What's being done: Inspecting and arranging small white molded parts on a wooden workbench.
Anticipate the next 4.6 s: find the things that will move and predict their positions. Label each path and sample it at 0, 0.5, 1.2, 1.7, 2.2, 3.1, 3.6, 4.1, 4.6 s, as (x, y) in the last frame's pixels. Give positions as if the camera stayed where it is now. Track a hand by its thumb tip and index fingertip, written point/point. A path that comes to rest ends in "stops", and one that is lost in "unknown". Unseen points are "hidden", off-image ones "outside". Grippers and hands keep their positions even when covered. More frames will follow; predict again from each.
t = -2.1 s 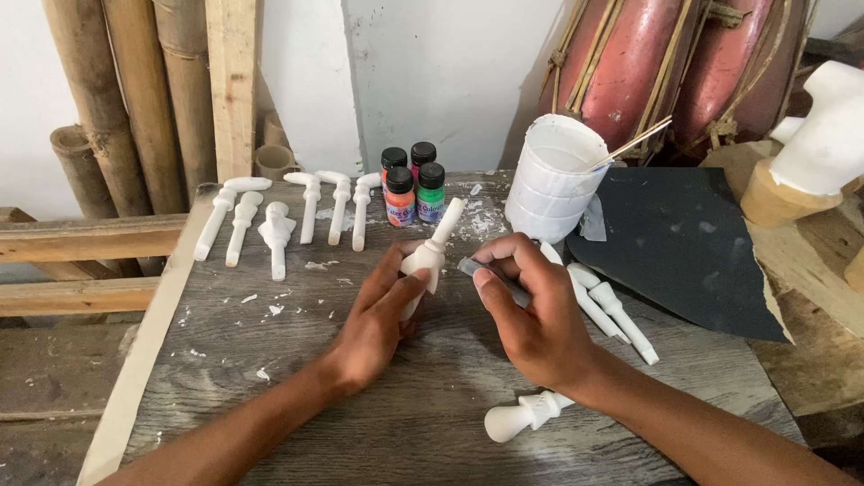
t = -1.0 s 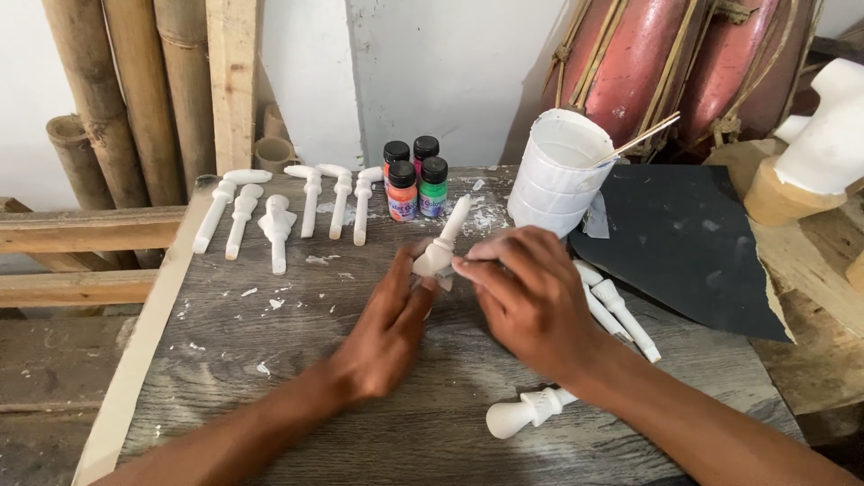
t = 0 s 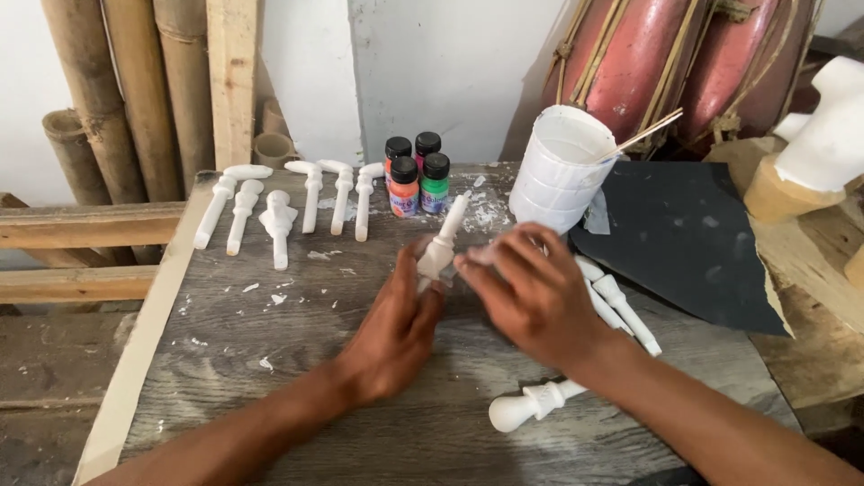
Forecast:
white molded part with pointed flange and stem: (437, 257) (441, 259) (439, 260) (441, 260) (440, 260) (432, 251) (427, 254) (418, 240) (443, 255)
small folded gray sandpaper: (466, 261) (461, 272) (471, 264) (474, 261) (474, 261) (488, 232) (460, 263) (484, 251) (485, 255)
left hand: (437, 285)/(447, 251) (442, 293)/(452, 253) (443, 288)/(456, 258) (443, 282)/(456, 254) (442, 280)/(454, 252) (431, 277)/(441, 240) (427, 287)/(442, 236) (422, 263)/(426, 227) (444, 270)/(442, 226)
right hand: (477, 261)/(462, 259) (461, 272)/(456, 273) (471, 268)/(462, 265) (477, 258)/(469, 263) (474, 258)/(470, 263) (506, 228)/(493, 238) (475, 263)/(475, 272) (484, 258)/(483, 259) (488, 247)/(487, 240)

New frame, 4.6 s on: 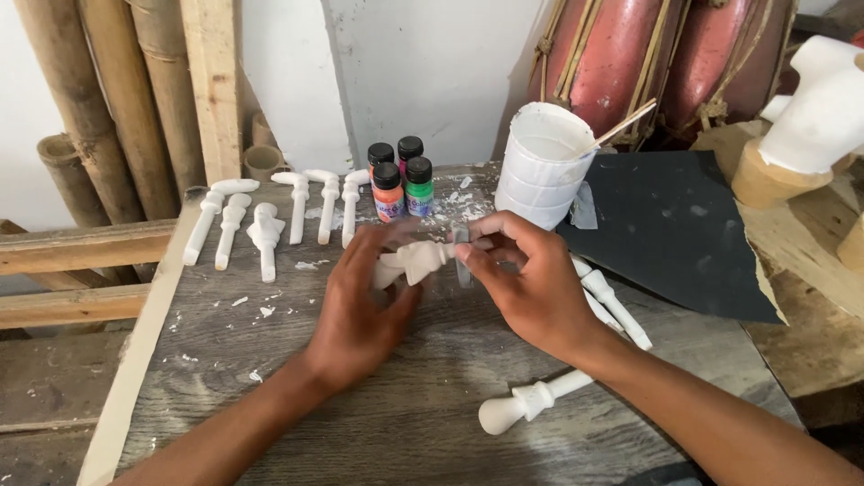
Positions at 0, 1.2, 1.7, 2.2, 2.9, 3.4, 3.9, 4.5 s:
small folded gray sandpaper: (462, 257) (447, 270) (453, 264) (454, 258) (443, 279) (454, 260) stops
left hand: (423, 274)/(418, 230) (423, 271)/(435, 243) stops
right hand: (463, 249)/(463, 241) (449, 270)/(452, 280) (454, 268)/(455, 274) (454, 265)/(450, 270) (442, 288)/(436, 294) (457, 268)/(461, 269) (453, 279)/(455, 284) (457, 276)/(460, 280)

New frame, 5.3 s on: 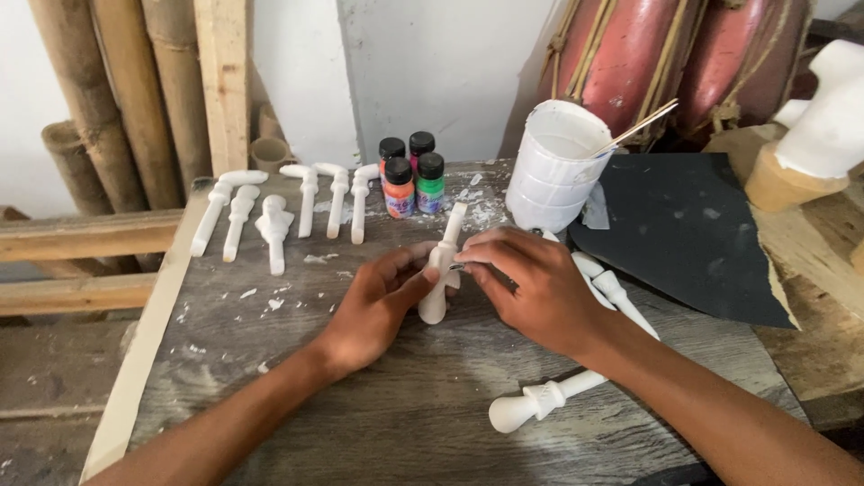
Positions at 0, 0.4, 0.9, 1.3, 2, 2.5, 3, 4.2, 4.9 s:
white molded part with pointed flange and stem: (443, 261) (441, 260) (441, 259) (440, 260) (438, 263) (440, 260) (439, 260) (444, 258) (429, 240)
small folded gray sandpaper: (459, 265) (458, 265) (460, 266) (461, 260) (459, 266) (463, 264) (439, 296) (484, 245) (456, 248)
left hand: (438, 270)/(448, 244) (438, 270)/(447, 247) (436, 268)/(447, 245) (439, 270)/(450, 247) (434, 270)/(443, 248) (436, 273)/(443, 251) (438, 276)/(445, 249) (434, 271)/(448, 242) (434, 259)/(423, 224)
right hand: (471, 259)/(465, 266) (471, 261)/(463, 268) (463, 273)/(457, 279) (468, 266)/(466, 268) (460, 278)/(456, 279) (465, 274)/(459, 275) (454, 295)/(448, 299) (495, 235)/(501, 249) (480, 280)/(449, 256)

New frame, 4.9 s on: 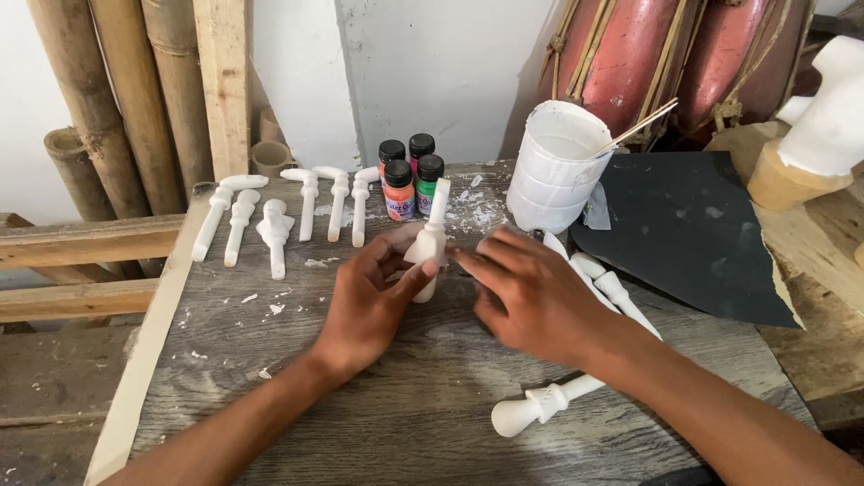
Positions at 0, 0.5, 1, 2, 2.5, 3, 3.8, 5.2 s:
white molded part with pointed flange and stem: (428, 244) (428, 244) (440, 257) stops
small folded gray sandpaper: (455, 252) (457, 264) (460, 268) (457, 279) (459, 275) (455, 281) stops
left hand: (433, 263)/(422, 228) (426, 258)/(425, 228) (445, 271)/(451, 243) (440, 272)/(449, 245) (442, 274)/(453, 244) (433, 273)/(443, 248) stops
right hand: (480, 284)/(449, 260) (479, 270)/(459, 258) (472, 273)/(464, 280) (465, 286)/(461, 290) (468, 275)/(468, 282) (456, 290)/(457, 298) (461, 292)/(461, 302) (455, 293)/(460, 305)

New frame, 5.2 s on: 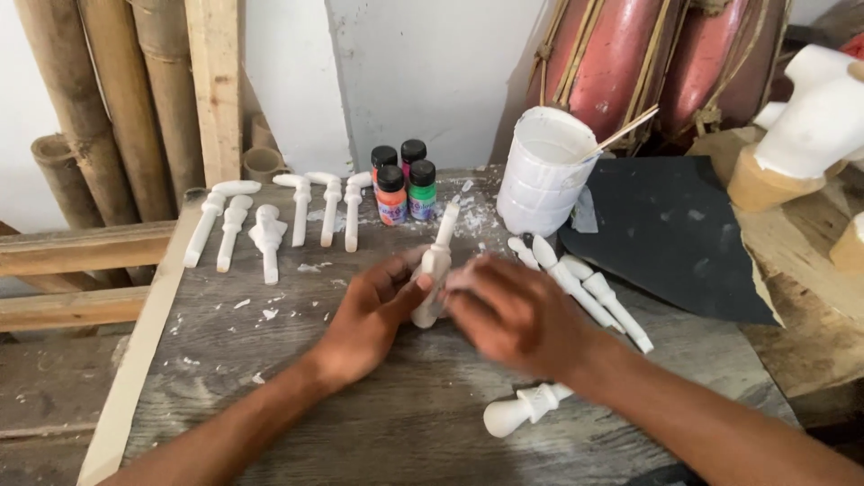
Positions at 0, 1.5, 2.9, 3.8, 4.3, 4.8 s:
white molded part with pointed flange and stem: (435, 265) (447, 280) (443, 279) stops
left hand: (427, 277)/(438, 252) (447, 300)/(459, 272) (439, 292)/(453, 265) (440, 289)/(451, 264) (433, 284)/(446, 264) (437, 285)/(453, 264)
right hand: (448, 296)/(452, 308) (461, 268)/(463, 298) (463, 275)/(463, 301) (455, 282)/(467, 301) (454, 279)/(469, 301) (453, 273)/(465, 296)

